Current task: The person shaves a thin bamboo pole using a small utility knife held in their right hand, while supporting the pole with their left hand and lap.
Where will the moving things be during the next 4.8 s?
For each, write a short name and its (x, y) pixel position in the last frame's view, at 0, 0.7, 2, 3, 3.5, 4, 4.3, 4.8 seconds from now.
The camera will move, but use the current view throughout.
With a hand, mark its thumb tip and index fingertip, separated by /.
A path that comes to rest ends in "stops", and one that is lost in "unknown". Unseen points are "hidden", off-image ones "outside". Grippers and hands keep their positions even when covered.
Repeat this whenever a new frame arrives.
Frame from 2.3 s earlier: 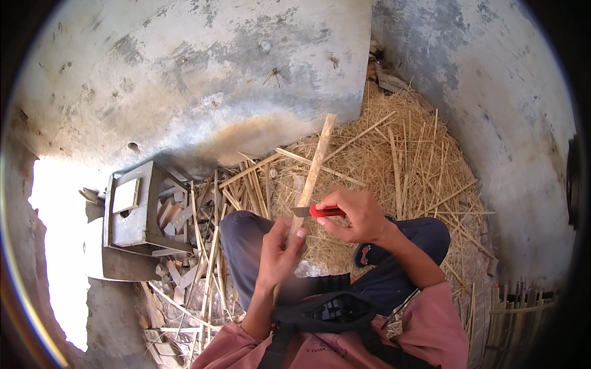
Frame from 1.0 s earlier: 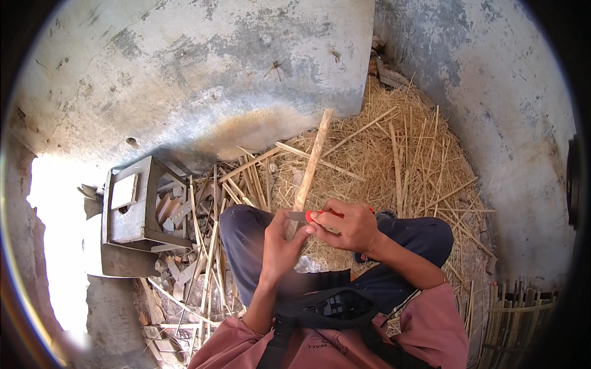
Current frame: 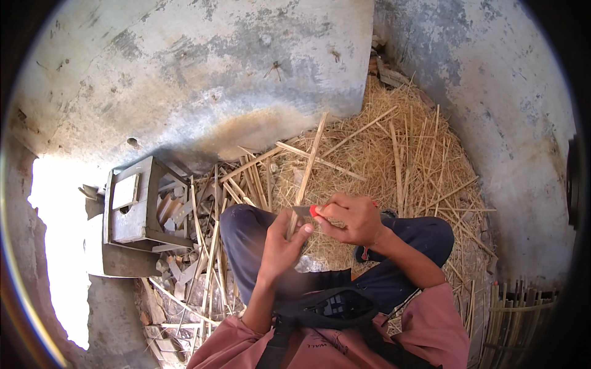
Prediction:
red utility knife: (325, 210) (319, 216) (319, 214) (323, 208) (398, 134) (323, 207) (317, 211) (316, 207)
left hand: (311, 223)/(305, 222) (312, 224)/(304, 222) (312, 223)/(304, 221) (316, 219)/(298, 224) (313, 230)/(294, 235) (308, 223)/(295, 226) stops
right hand: (319, 219)/(320, 213) (312, 228)/(312, 219) (310, 228)/(311, 216) (310, 224)/(314, 210) (380, 138)/(383, 135) (314, 213)/(318, 201) (310, 218)/(312, 210) (309, 219)/(307, 207)

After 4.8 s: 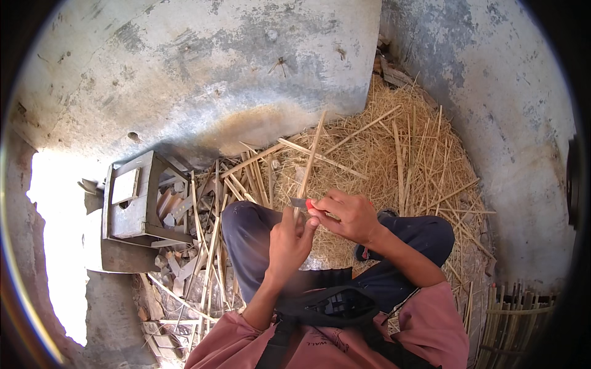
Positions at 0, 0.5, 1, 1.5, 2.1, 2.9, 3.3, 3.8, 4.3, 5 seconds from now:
long flat bamboo strip: (302, 189) (302, 186) (302, 189) (289, 226) (291, 230) (295, 194) (307, 192) (299, 189) (298, 193) (308, 189)
red utility knife: (321, 205) (324, 200) (327, 193) (325, 176) (333, 165) (356, 129) (349, 150) (329, 155) (338, 144) (364, 128)
left hand: (318, 218)/(300, 220) (319, 214)/(297, 218) (305, 213)/(294, 211) (307, 187)/(299, 188) (310, 194)/(301, 194) (310, 167)/(308, 179) (325, 166)/(318, 183) (317, 170)/(310, 177) (316, 174)/(306, 181) (318, 177)/(316, 196)
right hand: (314, 217)/(313, 205) (314, 209)/(315, 198) (323, 193)/(322, 185) (320, 179)/(324, 179) (327, 165)/(330, 165) (344, 134)/(346, 141) (346, 147)/(341, 145) (325, 157)/(329, 157) (331, 144)/(334, 146) (359, 128)/(361, 135)

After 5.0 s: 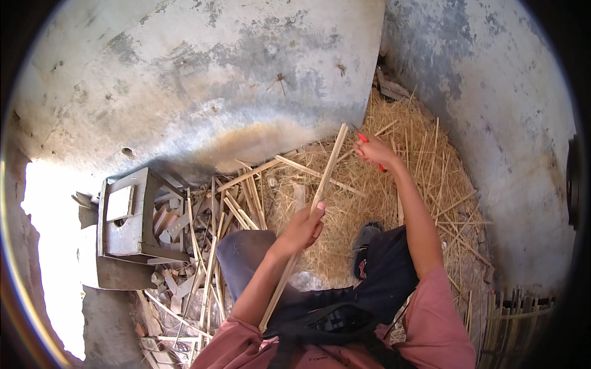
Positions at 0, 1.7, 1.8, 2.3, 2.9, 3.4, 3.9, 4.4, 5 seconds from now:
long flat bamboo strip: (312, 214) (302, 218) (301, 217) (310, 216) (311, 217) (304, 217) (302, 218) (302, 216) (321, 222)
red utility knife: (368, 148) (332, 176) (331, 176) (358, 149) (362, 149) (332, 190) (331, 185) (335, 171) (387, 133)
left hand: (323, 202)/(321, 221) (320, 202)/(308, 206) (320, 202)/(308, 207) (326, 210)/(314, 208) (324, 202)/(320, 223) (319, 204)/(314, 204) (314, 204)/(307, 202) (315, 204)/(307, 199) (330, 219)/(323, 214)
right hand: (362, 148)/(364, 155) (325, 176)/(329, 178) (325, 176)/(330, 176) (351, 145)/(354, 148) (349, 150)/(352, 157) (327, 191)/(323, 187) (325, 186)/(329, 186) (329, 169)/(332, 169) (381, 133)/(385, 135)

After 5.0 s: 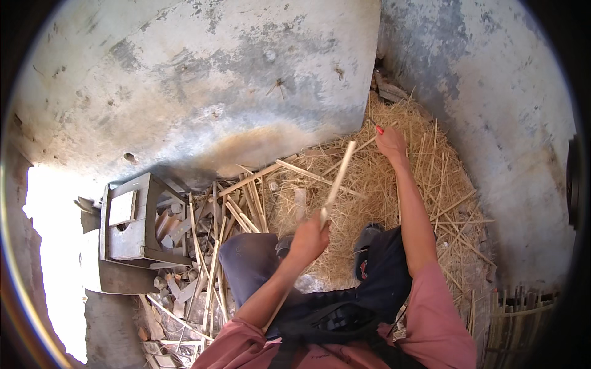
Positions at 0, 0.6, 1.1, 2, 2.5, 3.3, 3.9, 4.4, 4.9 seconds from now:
long flat bamboo strip: (320, 224) (314, 223) (325, 223) (323, 207) (354, 198) (331, 174) (338, 164) (327, 160) (318, 162)
red utility knife: (383, 135) (361, 157) (383, 148) (353, 169) (412, 145) (377, 162) (372, 165) (364, 170) (337, 220)
left hand: (328, 221)/(322, 216) (330, 214)/(319, 210) (330, 243)/(321, 237) (329, 218)/(325, 209) (319, 221)/(329, 225) (311, 219)/(320, 213) (317, 214)/(324, 224) (310, 211)/(309, 230) (327, 240)/(307, 245)
right hand: (377, 135)/(381, 137) (337, 151)/(335, 153) (361, 134)/(360, 136) (331, 170)/(329, 172) (407, 118)/(398, 119) (357, 147)/(352, 141) (347, 158)/(345, 151) (353, 168)/(356, 160) (331, 228)/(331, 217)

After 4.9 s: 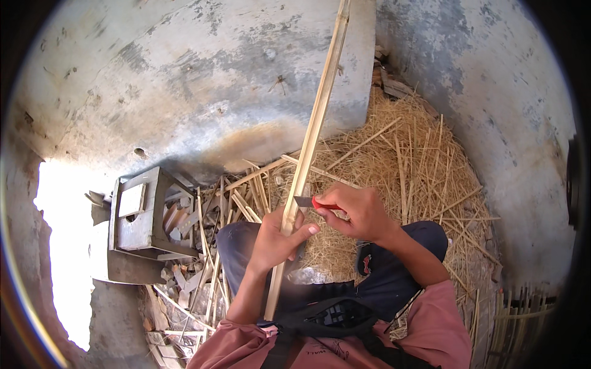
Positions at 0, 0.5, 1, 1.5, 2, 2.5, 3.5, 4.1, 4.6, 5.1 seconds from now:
long flat bamboo strip: (308, 150) (305, 152) (308, 151) (308, 151) (309, 151) (308, 160) (317, 174) (336, 178) (318, 171) (308, 163)
red utility knife: (326, 205) (322, 211) (323, 209) (322, 206) (326, 199) (332, 186) (358, 159) (367, 160) (353, 158) (315, 217)
left hand: (316, 225)/(298, 230) (317, 226)/(303, 228) (315, 232)/(292, 236) (312, 235)/(286, 241) (310, 237)/(287, 243) (305, 249)/(284, 251) (306, 251)/(297, 250) (311, 253)/(296, 240) (284, 238)/(290, 245) (280, 224)/(291, 236)
right hand: (321, 212)/(320, 201) (314, 223)/(313, 213) (314, 219)/(314, 212) (314, 215)/(312, 208) (317, 207)/(314, 200) (326, 191)/(328, 186) (347, 147)/(340, 140) (357, 148)/(340, 135) (349, 161)/(352, 146) (307, 225)/(308, 214)

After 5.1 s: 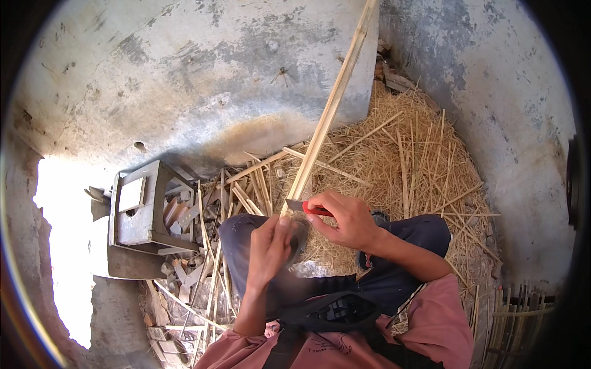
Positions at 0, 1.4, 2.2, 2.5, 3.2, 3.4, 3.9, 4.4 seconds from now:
long flat bamboo strip: (312, 155) (312, 155) (320, 156) (321, 156) (298, 165) (301, 160) (311, 158) (313, 168)
red utility knife: (319, 209) (321, 203) (321, 201) (321, 200) (358, 158) (322, 195) (319, 203) (329, 187)
left hand: (284, 216)/(295, 229) (284, 218)/(291, 233) (291, 217)/(294, 233) (291, 217)/(295, 232) (273, 230)/(282, 246) (276, 225)/(285, 241) (284, 223)/(291, 238) (284, 231)/(290, 245)
right hand: (312, 217)/(312, 206) (314, 212)/(314, 208) (312, 212)/(315, 207) (314, 211)/(316, 207) (349, 157)/(355, 157) (315, 200)/(320, 196) (310, 213)/(312, 210) (321, 194)/(326, 190)

